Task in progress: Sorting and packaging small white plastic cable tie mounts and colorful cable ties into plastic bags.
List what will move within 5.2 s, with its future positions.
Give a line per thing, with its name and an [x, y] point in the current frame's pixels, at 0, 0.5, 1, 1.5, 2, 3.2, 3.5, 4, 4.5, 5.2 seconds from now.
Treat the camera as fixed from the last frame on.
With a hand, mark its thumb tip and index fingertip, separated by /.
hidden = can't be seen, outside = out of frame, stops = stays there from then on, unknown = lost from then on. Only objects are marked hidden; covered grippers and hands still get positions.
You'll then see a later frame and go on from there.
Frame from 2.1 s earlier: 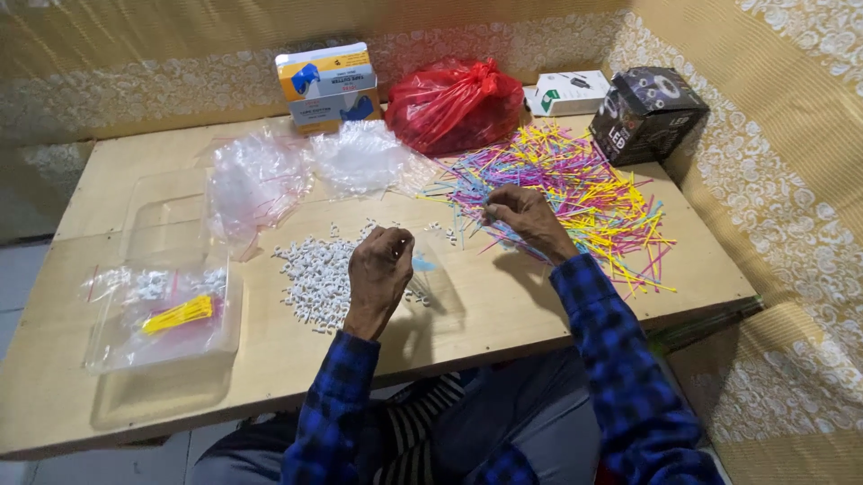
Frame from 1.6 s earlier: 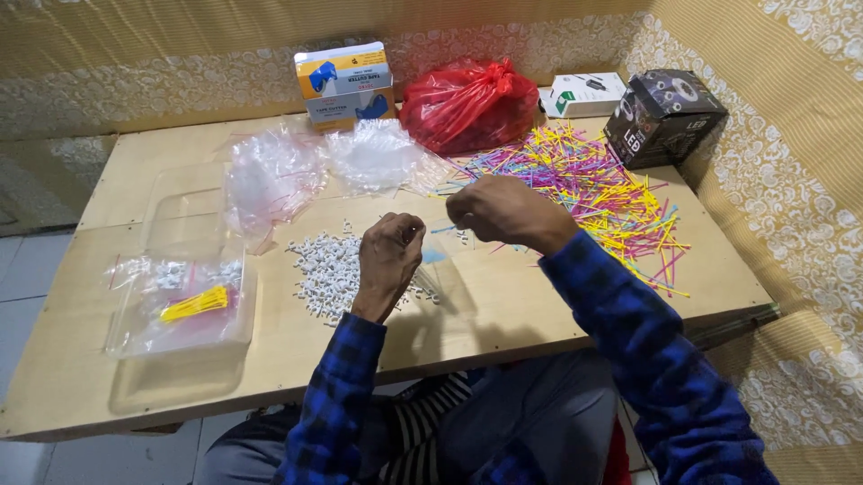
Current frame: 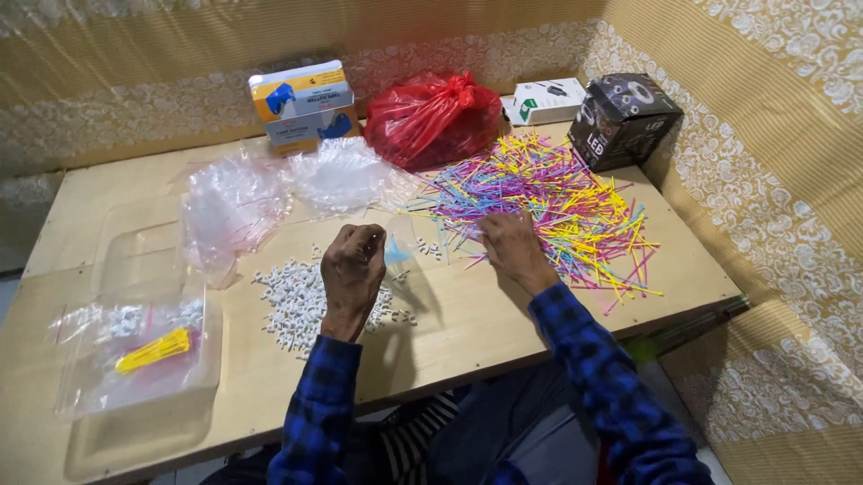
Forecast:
small clear plastic bag with blue cable ties: [398, 248] [416, 229] [418, 224] [419, 224] [418, 223] [414, 226] [414, 226] [413, 226] [413, 227] [422, 225]
small bunch of light blue cable ties: hidden hidden hidden hidden [497, 190] [497, 212] [495, 202] [498, 192] [500, 185] [451, 205]
left hand: [381, 235]/[384, 238] [394, 212]/[398, 215] [399, 210]/[402, 212] [398, 206]/[401, 207] [399, 207]/[402, 207] [395, 208]/[398, 209] [393, 208]/[396, 208] [393, 208]/[396, 210] [393, 208]/[396, 209] [405, 202]/[407, 206]
right hand: [481, 239]/[477, 227] [493, 221]/[488, 216] [487, 211]/[484, 203] [488, 204]/[486, 200] [502, 189]/[494, 185] [500, 215]/[495, 210] [499, 205]/[495, 199] [502, 193]/[496, 188] [503, 182]/[504, 179] [470, 205]/[462, 203]

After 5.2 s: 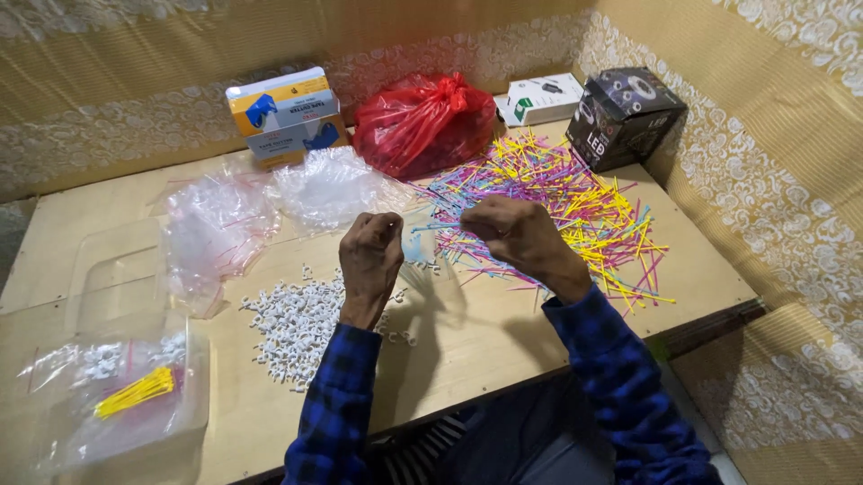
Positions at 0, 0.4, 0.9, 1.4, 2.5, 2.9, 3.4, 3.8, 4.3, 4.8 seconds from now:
small clear plastic bag with blue cable ties: [417, 245] [422, 262] [397, 267] [396, 272] [405, 275] [401, 275] [406, 276] [410, 274] [405, 274] [400, 275]
small bunch of light blue cable ties: [446, 225] [420, 243] hidden hidden hidden hidden hidden hidden hidden hidden
left hand: [397, 221]/[400, 225] [406, 234]/[409, 239] [379, 244]/[383, 246] [378, 251]/[381, 251] [385, 253]/[388, 254] [381, 253]/[387, 255] [387, 257]/[391, 257] [390, 253]/[394, 254] [383, 253]/[388, 254] [381, 254]/[384, 255]
right hand: [467, 224]/[459, 222] [436, 229]/[434, 235] [472, 222]/[463, 218] [496, 218]/[491, 220] [512, 200]/[512, 198] [520, 209]/[513, 211] [509, 234]/[505, 231] [518, 207]/[514, 200] [490, 205]/[486, 204] [502, 194]/[500, 186]

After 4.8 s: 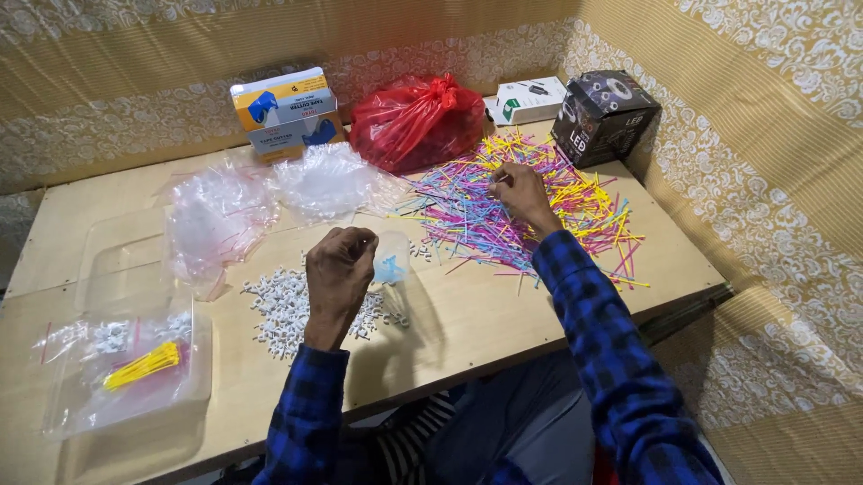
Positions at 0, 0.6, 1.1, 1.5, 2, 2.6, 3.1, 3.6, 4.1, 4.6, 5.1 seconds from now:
small clear plastic bag with blue cable ties: [391, 261] [388, 263] [392, 262] [398, 261] [396, 254] [407, 252] [407, 246] [396, 249] [394, 261] stops
small bunch of light blue cable ties: [489, 190] [487, 193] [486, 195] [479, 195] [445, 220] [403, 233] hidden hidden hidden hidden hidden
left hand: [373, 242]/[376, 242] [369, 242]/[373, 242] [376, 242]/[378, 243] [380, 241]/[383, 242] [378, 232]/[380, 233] [392, 225]/[392, 227] [396, 222]/[399, 221] [383, 224]/[386, 223] [380, 240]/[382, 238] stops
right hand: [489, 190]/[487, 183] [477, 207]/[476, 213] [498, 195]/[495, 195] [487, 194]/[478, 188] [461, 221]/[450, 215] [418, 229]/[426, 224] [413, 233]/[401, 220] [472, 215]/[466, 210] [486, 219]/[482, 218] stops

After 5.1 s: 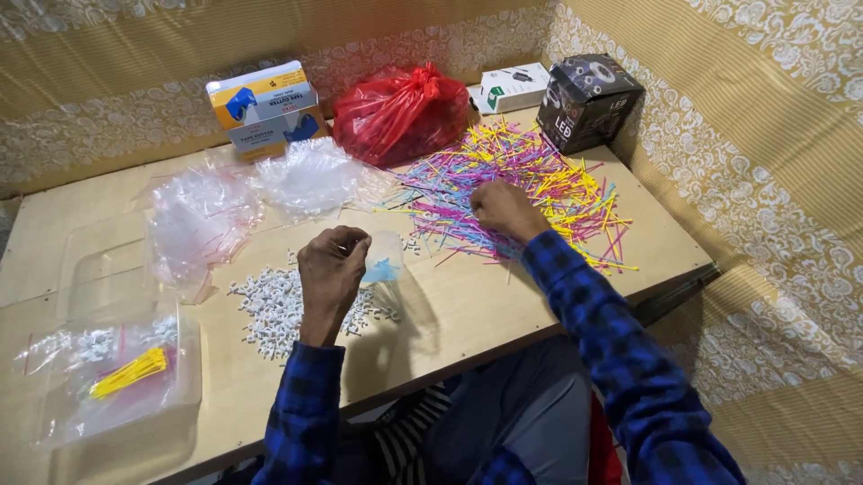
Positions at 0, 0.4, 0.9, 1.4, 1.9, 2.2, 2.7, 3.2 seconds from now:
right hand: [479, 212]/[474, 213] [475, 202]/[473, 175] [494, 191]/[491, 181] [480, 204]/[478, 205] [482, 200]/[480, 197] [476, 207]/[475, 206] [486, 196]/[484, 189] [486, 173]/[490, 166]

